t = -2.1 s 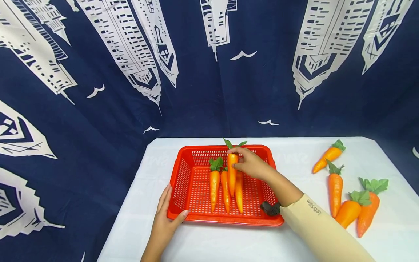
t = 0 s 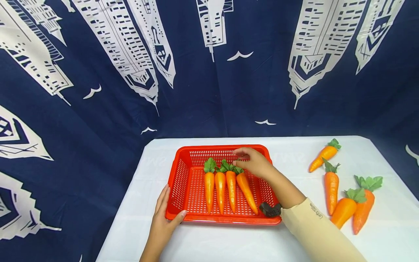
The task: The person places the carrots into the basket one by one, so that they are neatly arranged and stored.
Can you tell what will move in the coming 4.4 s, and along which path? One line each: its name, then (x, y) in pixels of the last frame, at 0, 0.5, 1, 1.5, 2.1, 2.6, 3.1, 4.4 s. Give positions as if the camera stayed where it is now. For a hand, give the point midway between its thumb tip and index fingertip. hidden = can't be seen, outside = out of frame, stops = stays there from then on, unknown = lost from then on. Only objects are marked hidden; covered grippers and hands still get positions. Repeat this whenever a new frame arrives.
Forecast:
orange toy carrot with green leaves: (331, 190) (331, 190) (331, 190) (331, 190) (331, 190) (333, 193) (332, 192) (319, 177)
right hand: (237, 158) (256, 147) (284, 147) (313, 154) (336, 165) (334, 169) (332, 172) (327, 159)

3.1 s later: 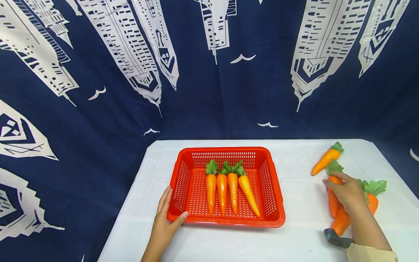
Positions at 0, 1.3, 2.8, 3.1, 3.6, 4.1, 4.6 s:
orange toy carrot with green leaves: (334, 194) (321, 179) (275, 165) (263, 164) (242, 162) (230, 169) (228, 179)
right hand: (335, 175) (330, 162) (280, 147) (267, 147) (244, 147) (235, 156) (231, 167)

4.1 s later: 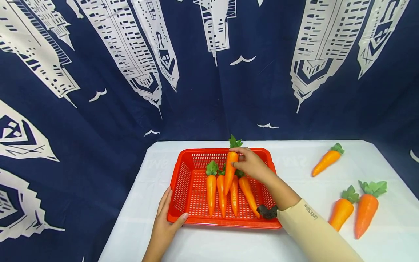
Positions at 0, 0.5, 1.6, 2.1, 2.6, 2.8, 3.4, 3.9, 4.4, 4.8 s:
orange toy carrot with green leaves: (230, 170) (228, 180) (231, 193) stops
right hand: (235, 157) (231, 168) (229, 180) (234, 164) (250, 147) (257, 143) (291, 132) (318, 131) (335, 137) (337, 145)

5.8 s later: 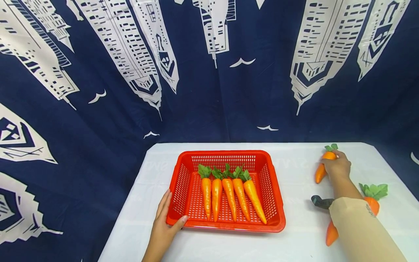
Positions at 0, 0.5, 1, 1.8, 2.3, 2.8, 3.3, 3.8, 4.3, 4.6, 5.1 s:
yellow-orange toy carrot with green leaves: (323, 166) (316, 156) (303, 145) (270, 147) (249, 154) (231, 168) (225, 182) (223, 189) (220, 195) stops
right hand: (336, 157) (329, 146) (312, 132) (276, 132) (253, 139) (234, 155) (227, 169) (225, 178) (221, 183) (223, 184) (224, 177)

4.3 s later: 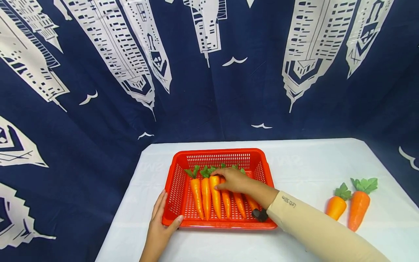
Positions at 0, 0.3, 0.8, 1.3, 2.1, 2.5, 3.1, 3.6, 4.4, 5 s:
orange toy carrot with green leaves: (335, 209) (335, 209) (335, 209) (335, 209) (335, 209) (335, 209) (335, 209) (335, 209) (327, 212) (321, 208)
right hand: (216, 181) (218, 183) (219, 176) (222, 161) (261, 146) (284, 151) (322, 170) (343, 189) (329, 196) (324, 195)

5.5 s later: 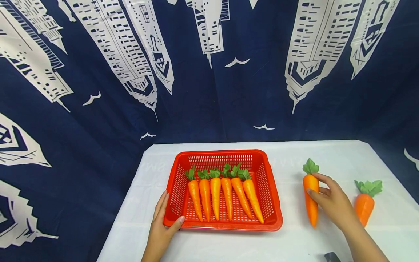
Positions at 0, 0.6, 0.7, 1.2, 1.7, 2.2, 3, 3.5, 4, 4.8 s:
orange toy carrot with green leaves: (312, 197) (292, 176) (288, 173) (262, 164) (236, 167) (224, 179) (222, 195) stops
right hand: (314, 181) (295, 157) (291, 154) (264, 147) (239, 151) (227, 165) (223, 181) (223, 173) (234, 158) (287, 146)

